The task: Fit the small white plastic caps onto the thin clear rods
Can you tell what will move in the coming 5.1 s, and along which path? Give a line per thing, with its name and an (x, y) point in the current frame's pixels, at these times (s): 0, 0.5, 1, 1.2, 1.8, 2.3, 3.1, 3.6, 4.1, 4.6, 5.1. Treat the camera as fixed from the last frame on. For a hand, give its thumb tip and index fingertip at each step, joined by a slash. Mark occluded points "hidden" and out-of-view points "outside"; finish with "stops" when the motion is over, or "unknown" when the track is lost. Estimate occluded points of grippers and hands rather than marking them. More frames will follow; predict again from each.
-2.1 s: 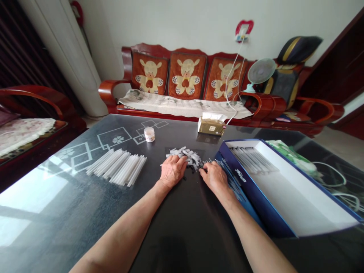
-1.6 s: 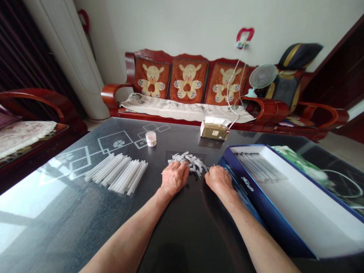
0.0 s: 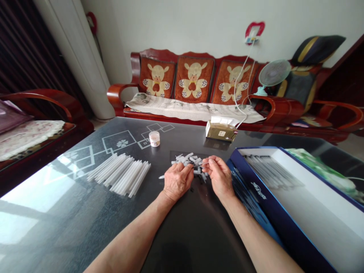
translucent white pen barrel: (163, 177) (162, 176) (162, 177) (163, 177) (164, 176) (165, 172) (168, 171) stops
small black end plug: hidden (190, 175) (193, 173) (195, 168) (193, 169) (193, 171) hidden hidden hidden hidden hidden
left hand: (192, 169)/(192, 166) (185, 167)/(189, 158) (187, 167)/(188, 161) (189, 169)/(191, 163) (190, 170)/(192, 165) (190, 169)/(192, 167) (193, 172)/(196, 169) stops
right hand: (209, 159)/(209, 158) (191, 176)/(191, 180) (193, 174)/(192, 173) (197, 165)/(197, 163) (194, 167)/(194, 164) (195, 168)/(193, 165) (200, 166)/(199, 173) (199, 167)/(199, 175) stops

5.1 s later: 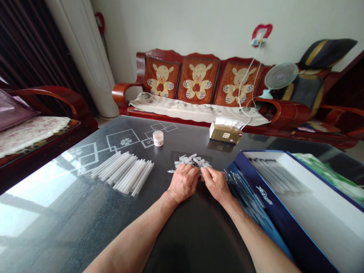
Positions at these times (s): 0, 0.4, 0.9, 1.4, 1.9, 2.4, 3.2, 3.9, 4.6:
translucent white pen barrel: (172, 171) (198, 155) (177, 155) (190, 161) (198, 171) (197, 170) (195, 170) (205, 176) (275, 172)
small white plastic cap: hidden hidden hidden (203, 166) (207, 163) (204, 165) (200, 167) (214, 176) hidden
left hand: (198, 174)/(201, 172) (192, 166)/(193, 164) (181, 156)/(184, 156) (191, 165)/(193, 158) (198, 174)/(201, 166) (198, 172)/(200, 166) (197, 172)/(195, 171) (202, 178)/(202, 167) (192, 170)/(197, 163)
right hand: (202, 169)/(203, 179) (213, 162)/(208, 168) (200, 173)/(195, 170) (206, 170)/(200, 163) (213, 161)/(214, 158) (209, 163)/(208, 160) (205, 163)/(203, 161) (220, 177)/(213, 177) (280, 177)/(277, 178)

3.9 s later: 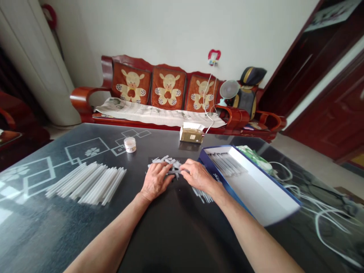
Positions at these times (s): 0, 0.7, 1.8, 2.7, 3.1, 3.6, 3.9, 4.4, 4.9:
translucent white pen barrel: (173, 172) (226, 162) hidden hidden hidden hidden hidden hidden hidden
translucent white pen barrel: hidden hidden hidden (136, 180) (145, 165) (144, 170) (143, 173) (142, 178) (143, 178)
left hand: (172, 174)/(171, 166) (163, 169)/(167, 163) (162, 171)/(165, 165) (134, 191)/(136, 192) (145, 175)/(151, 169) (169, 170)/(170, 166) (165, 170)/(170, 161) (168, 169)/(166, 166) (169, 170)/(167, 167)
right hand: (185, 171)/(180, 172) (229, 165)/(228, 166) (179, 181)/(174, 178) (179, 180)/(174, 179) (182, 178)/(177, 176) (181, 179)/(176, 177) (188, 176)/(183, 171) (183, 178)/(178, 174) (186, 177)/(189, 178)

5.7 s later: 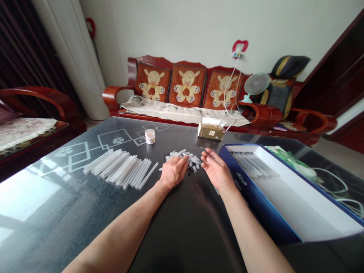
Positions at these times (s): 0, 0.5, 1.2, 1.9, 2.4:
thin pen refill rod: (210, 171) (209, 161) (195, 160) hidden hidden
small black end plug: hidden hidden hidden (188, 170) (191, 163)
right hand: (208, 155)/(207, 150) (205, 156)/(199, 160) (203, 155)/(205, 156) (188, 173)/(186, 173) (193, 162)/(192, 159)

